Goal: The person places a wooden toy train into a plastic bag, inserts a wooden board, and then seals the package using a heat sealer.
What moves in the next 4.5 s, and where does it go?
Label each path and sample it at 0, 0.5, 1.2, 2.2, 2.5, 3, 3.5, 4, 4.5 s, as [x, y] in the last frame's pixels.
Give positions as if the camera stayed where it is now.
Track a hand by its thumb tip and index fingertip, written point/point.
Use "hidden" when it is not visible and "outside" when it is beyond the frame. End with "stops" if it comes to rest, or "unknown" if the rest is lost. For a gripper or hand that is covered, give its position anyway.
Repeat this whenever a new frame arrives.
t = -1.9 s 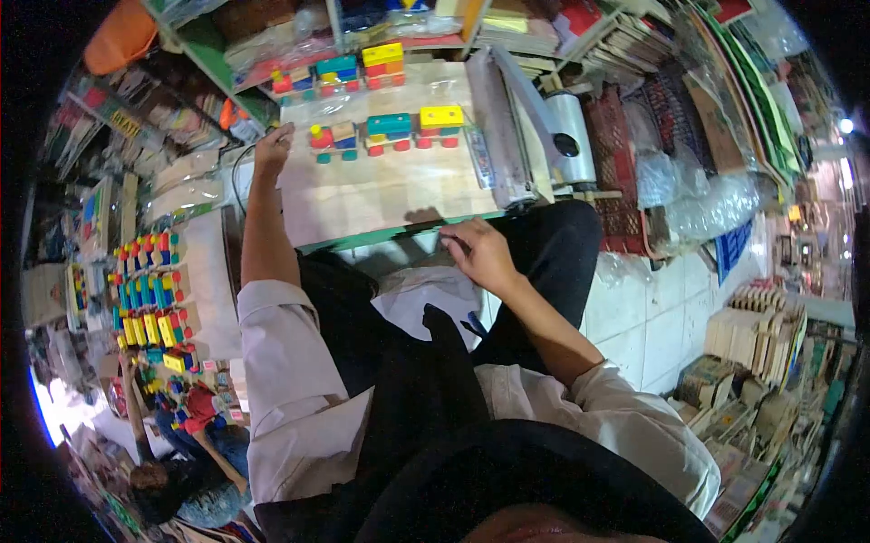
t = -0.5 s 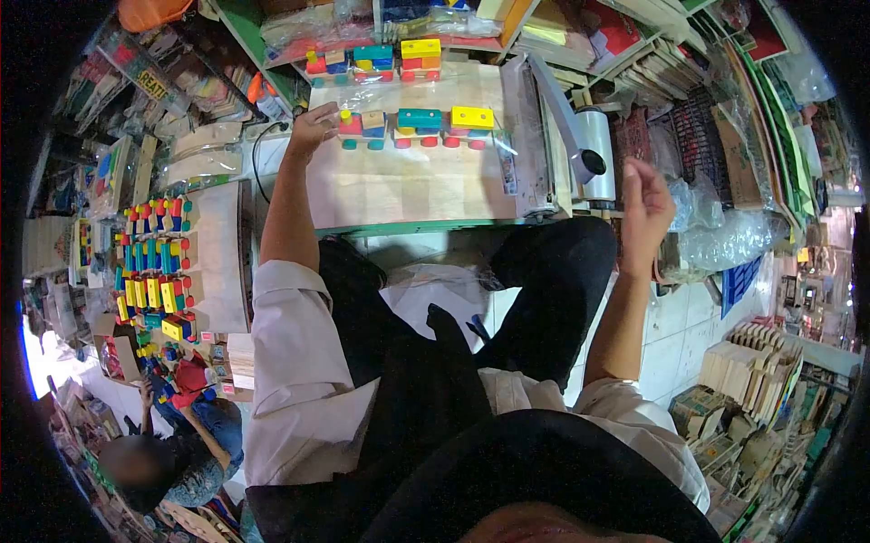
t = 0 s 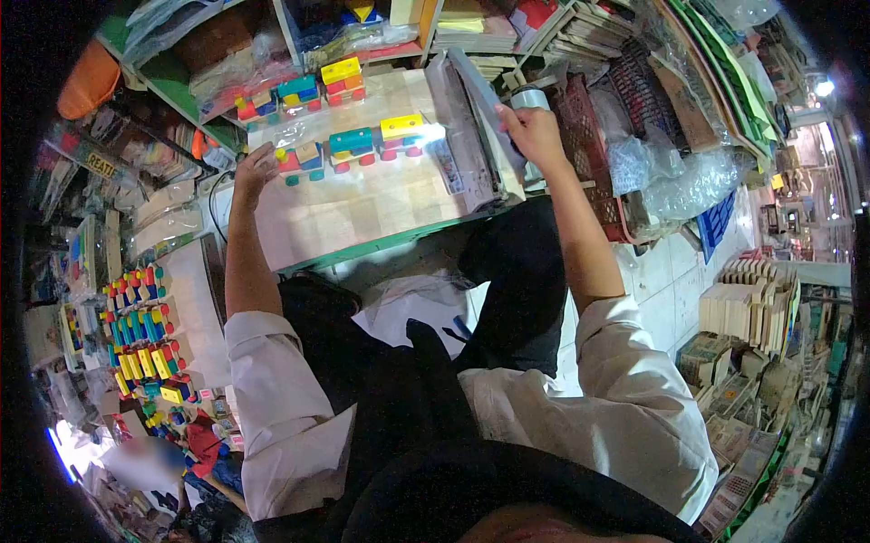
clear plastic bag: [356, 138] [348, 139] [341, 47] [389, 221] [434, 282] [439, 299] [456, 310] [444, 260] [429, 270]
left hand: [272, 159]/[272, 143] [270, 155]/[264, 134] [240, 82]/[204, 33] [321, 171]/[286, 135] [432, 251]/[353, 209] [440, 273]/[431, 261] [452, 277]/[450, 272] [382, 277]/[341, 250] [318, 277]/[311, 253]
right hand: [498, 110]/[507, 127] [476, 133]/[490, 151] [478, 128]/[487, 145] [444, 270]/[448, 256] [442, 257]/[437, 263] [439, 282]/[439, 289] [446, 293]/[463, 295] [524, 211]/[535, 229] [500, 220]/[516, 214]

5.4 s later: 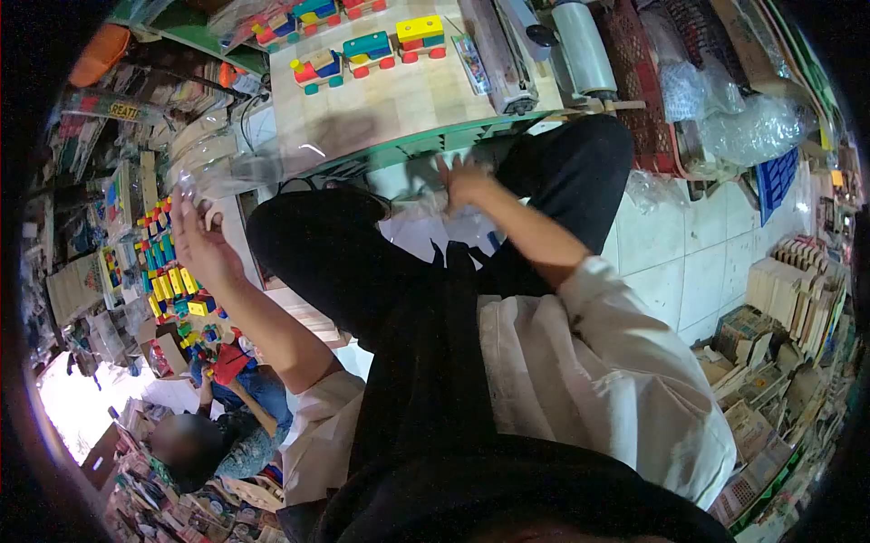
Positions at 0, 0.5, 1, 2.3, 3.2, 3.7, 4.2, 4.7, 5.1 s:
clear plastic bag: [242, 170] [245, 185] [251, 160] [260, 159] [248, 158] [236, 153] [234, 141] [254, 156] [214, 180]
thin wooden board: hidden [468, 149] [371, 82] [377, 63] [377, 63] [377, 63] [377, 63] [372, 59] [369, 83]
crumpled clear plastic wrapper: [424, 206] [439, 156] [374, 108] [341, 33] hidden hidden hidden hidden hidden
left hand: [185, 206]/[178, 189] [199, 221]/[184, 214] [281, 108]/[276, 111] [294, 101]/[273, 122] [275, 95]/[264, 107] [257, 92]/[244, 104] [253, 92]/[242, 96] [213, 148]/[210, 137] [163, 194]/[164, 158]
right hand: [448, 215]/[444, 166] [431, 139]/[421, 127] [457, 112]/[446, 90] [346, 4]/outside unknown

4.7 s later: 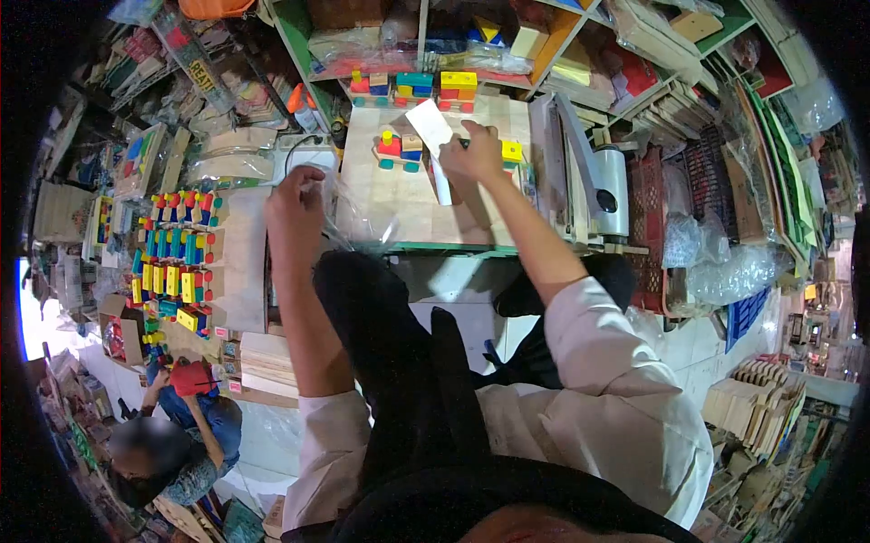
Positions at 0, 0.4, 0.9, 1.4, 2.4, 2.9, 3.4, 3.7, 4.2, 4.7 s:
clear plastic bag: [353, 221] [308, 225] [392, 214] [562, 201] [468, 253] [437, 242] [443, 228] [436, 223] [416, 234] [372, 233]
thin wooden board: [451, 160] [446, 184] [564, 181] [570, 203] [450, 221] [443, 224] [459, 220] [438, 222] [408, 240] [372, 238]
left hand: [314, 191]/[315, 177] [248, 210]/[262, 171] [353, 192]/[373, 116] [536, 168]/[598, 88] [406, 217]/[436, 177] [383, 238]/[377, 185] [390, 242]/[380, 189] [389, 232]/[384, 184] [356, 229]/[333, 177] [343, 235]/[306, 177]
right hand: [456, 139]/[460, 125] [427, 180]/[417, 164] [604, 165]/[575, 170] [609, 200]/[580, 206] [459, 205]/[456, 194] [434, 215]/[430, 212] [447, 222]/[441, 215] [448, 237]/[433, 230] [491, 224]/[467, 198] [423, 276]/[435, 251]

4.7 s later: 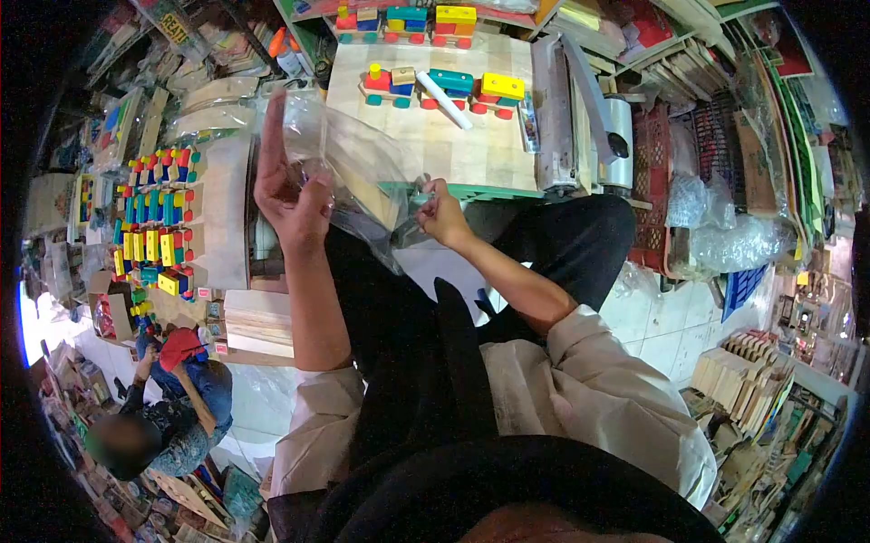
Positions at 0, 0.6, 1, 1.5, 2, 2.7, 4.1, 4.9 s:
clear plastic bag: [356, 170] [430, 161] [423, 168] [402, 160] [420, 155] [420, 181] [418, 171] [419, 170]
thin wooden board: [356, 176] [427, 163] [429, 151] stops
curled white paper label: [443, 99] [443, 99] [443, 99] [443, 99] [442, 93] [432, 161] [410, 166] [421, 157]
left hand: [319, 168]/[276, 104] [345, 166]/[324, 105] [366, 179]/[345, 105] [352, 186]/[326, 116] [354, 170]/[336, 102] [352, 164]/[330, 101] [361, 168]/[344, 103] [362, 176]/[347, 106]
right hand: [414, 219]/[427, 191] [517, 159]/[521, 136] [433, 166]/[428, 160] [430, 157]/[425, 137] [465, 111]/[462, 111] [478, 196]/[469, 177] [434, 170]/[422, 155] [434, 169]/[430, 161]

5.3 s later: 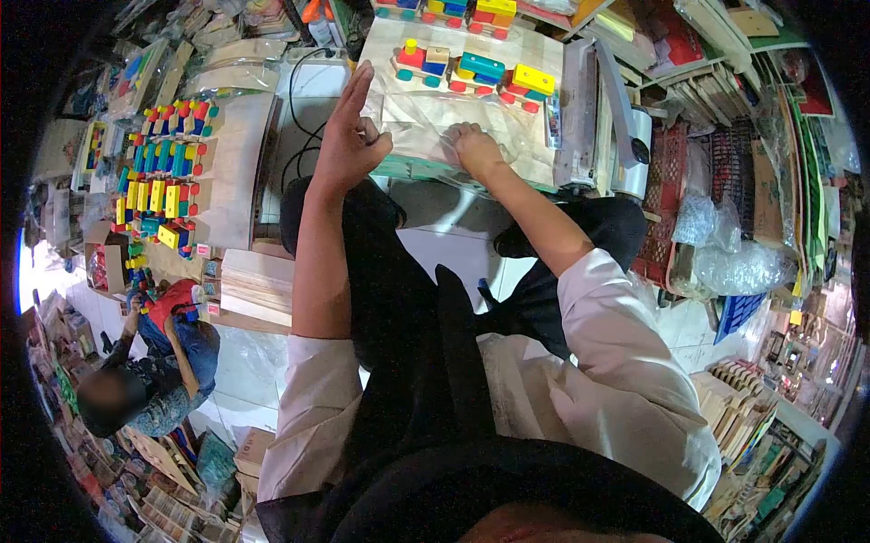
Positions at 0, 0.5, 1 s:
left hand: [382, 141]/[374, 66] [379, 135]/[371, 67] [368, 100]/[355, 73]
right hand: [460, 143]/[458, 132] [465, 142]/[463, 134] [485, 212]/[483, 168]

